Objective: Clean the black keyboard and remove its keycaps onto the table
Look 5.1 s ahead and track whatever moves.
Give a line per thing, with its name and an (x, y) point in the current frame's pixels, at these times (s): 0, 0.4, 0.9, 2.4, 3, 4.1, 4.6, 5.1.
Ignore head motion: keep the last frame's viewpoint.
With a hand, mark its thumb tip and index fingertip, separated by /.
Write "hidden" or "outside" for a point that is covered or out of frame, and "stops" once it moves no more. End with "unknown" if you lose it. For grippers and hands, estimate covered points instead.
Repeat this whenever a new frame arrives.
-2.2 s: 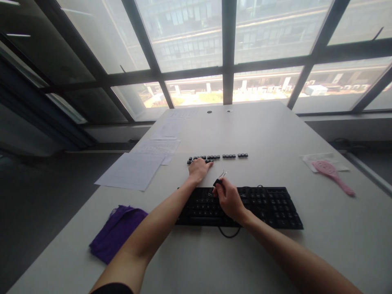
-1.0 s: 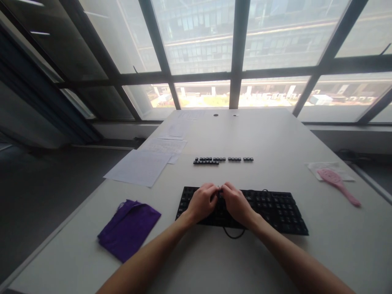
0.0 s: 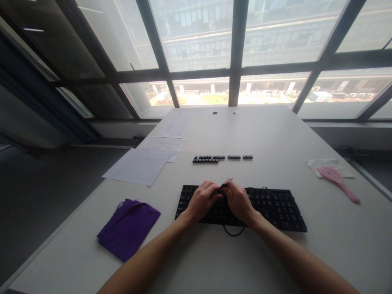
black keycap: hidden (223, 192) (218, 170) (219, 162) stops
left hand: (222, 196)/(221, 192) (221, 197)/(223, 193) (221, 173)/(218, 169) (220, 164)/(211, 166) (221, 162)/(215, 168) (217, 163)/(221, 159) (219, 161)/(220, 161) (220, 162)/(220, 161)

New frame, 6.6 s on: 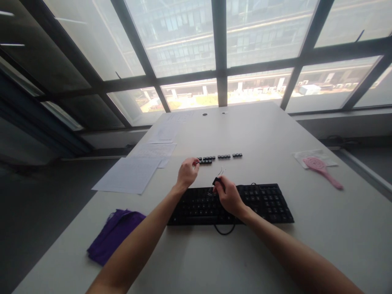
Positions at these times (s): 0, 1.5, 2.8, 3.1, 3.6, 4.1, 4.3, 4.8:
keycap puller: (217, 180) (217, 181) (224, 185) (221, 188) (224, 181) stops
black keycap: hidden hidden hidden hidden hidden (214, 189) (213, 166) (215, 167)
left hand: (198, 164)/(201, 163) (208, 193)/(213, 192) (217, 194)/(218, 192) (217, 194)/(218, 192) (217, 197)/(221, 193) (213, 187)/(215, 186) (214, 169)/(214, 166) (215, 168)/(214, 167)
right hand: (216, 183)/(215, 187) (218, 184)/(217, 188) (224, 185)/(222, 189) (222, 189)/(219, 193) (224, 184)/(223, 188) stops

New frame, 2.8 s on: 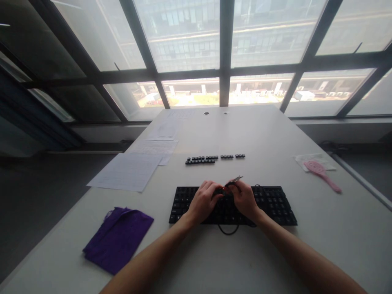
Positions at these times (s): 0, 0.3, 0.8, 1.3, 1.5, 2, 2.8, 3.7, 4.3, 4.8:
keycap puller: (229, 185) (226, 188) (229, 181) (230, 181) (231, 180) (231, 180) (233, 180) (231, 181) (233, 180) (235, 180)
black keycap: hidden hidden hidden (221, 189) (218, 166) (219, 167) (217, 162) stops
left hand: (222, 194)/(223, 191) (222, 194)/(222, 191) (222, 196)/(226, 193) (218, 187)/(220, 185) (218, 169)/(218, 166) (218, 168)/(217, 167) (219, 165)/(213, 168) (219, 163)/(212, 167) (219, 163)/(212, 167) (220, 180)/(217, 187)
right hand: (230, 185)/(227, 189) (227, 188)/(224, 193) (229, 184)/(228, 188) (229, 184)/(228, 187) (229, 183)/(228, 186) (230, 183)/(229, 186) (231, 182)/(230, 185) (230, 183)/(229, 186) (232, 182)/(230, 185) (237, 181)/(234, 185)

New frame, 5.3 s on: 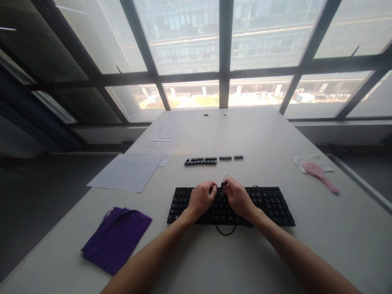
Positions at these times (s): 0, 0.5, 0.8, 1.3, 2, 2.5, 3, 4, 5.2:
keycap puller: (224, 184) (221, 189) (223, 189) (229, 182) (233, 178) (231, 179) stops
black keycap: hidden hidden hidden (219, 190) (220, 169) (219, 168) (221, 162) stops
left hand: (216, 187)/(217, 190) (214, 197)/(218, 194) (219, 198)/(220, 196) (221, 195)/(220, 189) (220, 168)/(220, 167) (219, 169)/(216, 169) (221, 165)/(222, 163) (219, 163)/(219, 160) (217, 189)/(222, 189)
right hand: (226, 187)/(225, 191) (223, 191)/(221, 196) (224, 190)/(223, 196) (228, 185)/(227, 188) (231, 181)/(230, 183) (230, 182)/(228, 184) (229, 182)/(228, 185) (227, 184)/(226, 186) (232, 183)/(230, 187)

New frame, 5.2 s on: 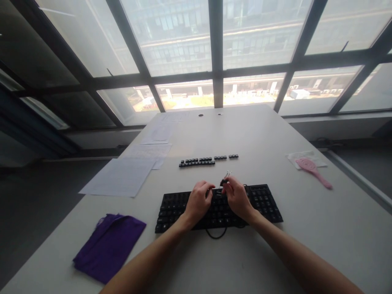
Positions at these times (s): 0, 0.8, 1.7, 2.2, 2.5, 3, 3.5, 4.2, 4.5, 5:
keycap puller: (224, 181) (220, 188) (227, 179) (229, 178) (228, 178) (227, 179) (226, 180) stops
black keycap: hidden hidden (219, 192) (219, 163) stops
left hand: (212, 190)/(216, 190) (220, 199)/(219, 198) (218, 191)/(219, 189) (220, 163)/(220, 162) (219, 164)/(219, 163) (218, 163)/(218, 161) (218, 163)/(217, 161) (210, 159)/(213, 157) (209, 163)/(214, 161) (209, 163)/(214, 159)
right hand: (225, 183)/(224, 187) (222, 189)/(222, 195) (227, 181)/(226, 184) (228, 180)/(226, 183) (227, 181)/(226, 182) (226, 181)/(225, 183) (225, 182)/(224, 184) stops

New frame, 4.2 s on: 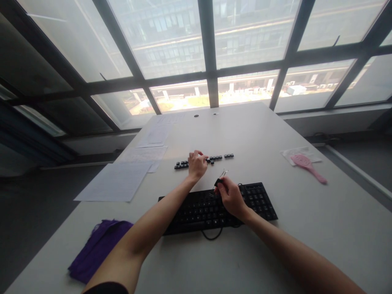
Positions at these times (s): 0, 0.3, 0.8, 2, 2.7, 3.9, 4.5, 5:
keycap puller: (219, 181) (219, 181) (219, 182) (218, 182) (217, 182) (223, 178) (215, 188) (216, 191)
left hand: (205, 160)/(209, 158) (205, 164)/(210, 162) (204, 164)/(209, 160) (209, 166)/(209, 164) (209, 165)/(208, 162) (205, 164)/(207, 163) (201, 196)/(208, 195) (215, 201)/(214, 200)
right hand: (218, 184)/(217, 187) (218, 184)/(217, 187) (218, 185)/(217, 187) (218, 185)/(217, 188) (217, 185)/(217, 188) (223, 179)/(222, 182) (217, 190)/(215, 196) (218, 192)/(216, 197)

